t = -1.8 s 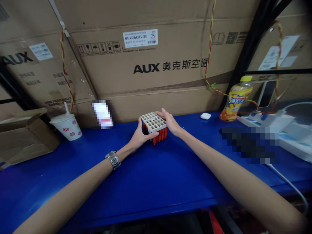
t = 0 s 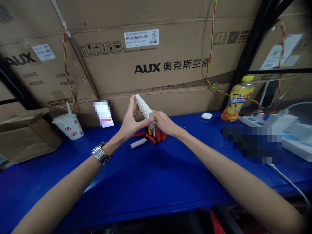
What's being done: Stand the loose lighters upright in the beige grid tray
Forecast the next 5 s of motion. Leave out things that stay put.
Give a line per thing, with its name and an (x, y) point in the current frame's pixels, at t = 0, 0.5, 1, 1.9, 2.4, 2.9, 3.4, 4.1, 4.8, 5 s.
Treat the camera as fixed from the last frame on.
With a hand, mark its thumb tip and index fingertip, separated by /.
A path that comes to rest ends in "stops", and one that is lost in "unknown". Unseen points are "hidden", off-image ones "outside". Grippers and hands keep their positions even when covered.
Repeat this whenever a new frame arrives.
beige grid tray: (145, 109) (113, 141) (128, 143) (137, 143) (137, 143) (134, 144) (131, 140) (133, 138) (136, 136) (136, 136)
white lighter: (138, 143) (138, 143) (138, 143) (138, 143) (138, 143) (138, 143) (138, 143) (138, 143) (157, 144) (148, 144)
white lighter: hidden hidden hidden hidden hidden hidden (156, 138) (166, 136) (156, 127) (156, 125)
bunch of colourful lighters: (157, 133) (157, 133) (156, 130) (159, 131) (162, 132) (167, 128) (163, 127) (168, 128) stops
left hand: (154, 120)/(135, 93) (116, 150)/(121, 129) (132, 152)/(135, 127) (146, 123)/(143, 119) (157, 124)/(155, 126) (140, 132)/(132, 134) (131, 142)/(138, 134) unknown
right hand: (149, 111)/(140, 116) (154, 109)/(150, 113) (152, 118)/(150, 117) (157, 122)/(157, 115) (158, 119)/(156, 117) (142, 143)/(143, 130) (153, 139)/(152, 130) (169, 138)/(169, 134) (153, 125)/(158, 126) (155, 125)/(159, 125)

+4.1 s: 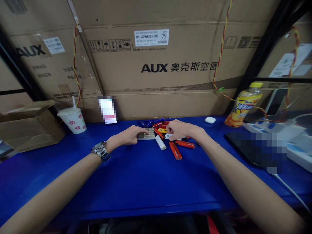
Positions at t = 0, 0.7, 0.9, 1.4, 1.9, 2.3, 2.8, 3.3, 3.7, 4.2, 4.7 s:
white lighter: (160, 142) (161, 144) (152, 144) (147, 148) (152, 148) (140, 132) (136, 135) (136, 135) (135, 129) (129, 124) (131, 127)
white lighter: (169, 136) (159, 127) (160, 125) (162, 120) (159, 121) (162, 122) (164, 122) (164, 122) (163, 122) (145, 136) (147, 135)
right hand: (172, 139)/(171, 135) (157, 125)/(162, 126) (158, 125)/(162, 125) (159, 121)/(162, 123) (156, 120)/(160, 125) (159, 114)/(165, 127) (164, 113)/(165, 124) (165, 114)/(164, 123) (165, 110)/(161, 125) (143, 138)/(143, 138) (145, 136)/(146, 136)

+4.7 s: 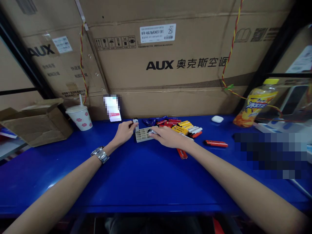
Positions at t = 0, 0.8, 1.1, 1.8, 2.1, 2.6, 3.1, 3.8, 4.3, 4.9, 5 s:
white lighter: (152, 133) (149, 131) (144, 124) (138, 126) hidden hidden hidden hidden hidden hidden hidden
white lighter: (185, 138) (185, 138) (185, 138) (185, 138) (185, 138) (187, 138) (153, 128) (143, 127) (139, 130) stops
white lighter: (196, 131) (196, 131) (196, 131) (196, 131) (196, 131) (196, 131) (196, 131) (192, 130) (171, 116) stops
left hand: (137, 122)/(134, 130) (151, 131)/(149, 128) (141, 121)/(139, 121) (138, 122)/(140, 119) (139, 125)/(141, 119) (139, 126)/(141, 115) (155, 133)/(153, 124) (146, 128)/(146, 125) (148, 125)/(139, 134) (147, 131)/(138, 136) (147, 131)/(138, 135)
right hand: (150, 134)/(151, 135) (149, 134)/(152, 136) (154, 129)/(154, 128) (161, 121)/(163, 126) (170, 124)/(172, 127) (182, 137)/(185, 136) (152, 127)/(156, 129) (194, 134)/(194, 131) (168, 116)/(172, 119) (167, 118)/(176, 124) (167, 119)/(175, 124)

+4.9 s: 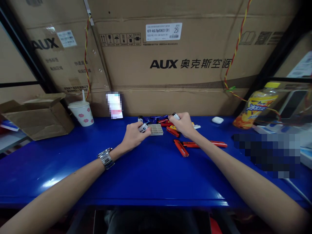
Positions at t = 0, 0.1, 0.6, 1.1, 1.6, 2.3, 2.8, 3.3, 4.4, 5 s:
white lighter: (143, 128) (143, 128) (137, 121) (140, 122) (143, 121) (154, 128) (148, 125) (141, 122) (143, 125) hidden
white lighter: (176, 117) (176, 116) (174, 119) (172, 121) (171, 122) (168, 123) (166, 126) (166, 126) (162, 120) (154, 126)
left hand: (150, 128)/(140, 133) (150, 128)/(140, 133) (143, 118)/(140, 124) (140, 120)/(141, 123) (143, 123)/(143, 115) (152, 131)/(153, 129) (141, 129)/(150, 126) (141, 123)/(141, 122) (142, 129)/(139, 133) (150, 125)/(148, 125)
right hand: (169, 116)/(178, 123) (170, 118)/(178, 123) (164, 119)/(175, 124) (162, 121)/(175, 126) (161, 123)/(173, 127) (160, 124)/(169, 128) (160, 126)/(165, 130) (161, 127)/(164, 131) (161, 120)/(159, 126) (152, 133)/(154, 126)

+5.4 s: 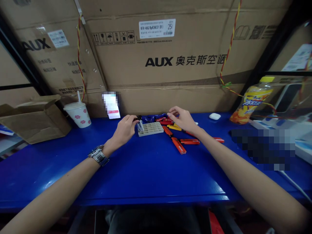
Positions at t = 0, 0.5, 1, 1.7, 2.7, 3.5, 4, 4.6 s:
white lighter: (193, 124) (193, 124) (194, 123) (158, 118) (136, 126) (135, 125) (136, 123) (140, 126)
left hand: (137, 121)/(138, 119) (139, 121)/(140, 121) (138, 123)/(139, 114) (146, 126)/(144, 125) (139, 116)/(138, 127) (143, 122)/(134, 131) (144, 121)/(135, 130) (141, 120)/(141, 121)
right hand: (169, 114)/(169, 113) (196, 123)/(188, 120) (198, 127)/(197, 122) (161, 124)/(160, 120) (153, 133)/(152, 134) (154, 134)/(153, 136) (154, 134)/(154, 137) (161, 127)/(161, 130)

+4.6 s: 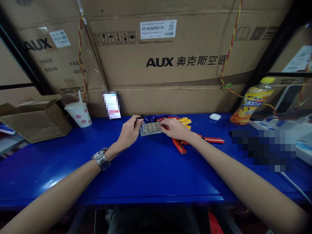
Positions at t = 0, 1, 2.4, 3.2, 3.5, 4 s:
orange-red lighter: (179, 146) (179, 146) (153, 130) (146, 130) (145, 129) (142, 126)
orange-red lighter: (193, 134) (193, 134) (169, 119) (178, 118) (176, 119) (173, 118)
left hand: (142, 120)/(142, 121) (142, 126)/(142, 120) (153, 133)/(154, 131) (156, 127)/(145, 136) (154, 129)/(146, 136) (154, 124)/(142, 131)
right hand: (162, 127)/(161, 130) (171, 128)/(175, 130) (170, 116)/(172, 115) (170, 114)/(178, 122) (169, 119)/(176, 123) (165, 115)/(169, 122)

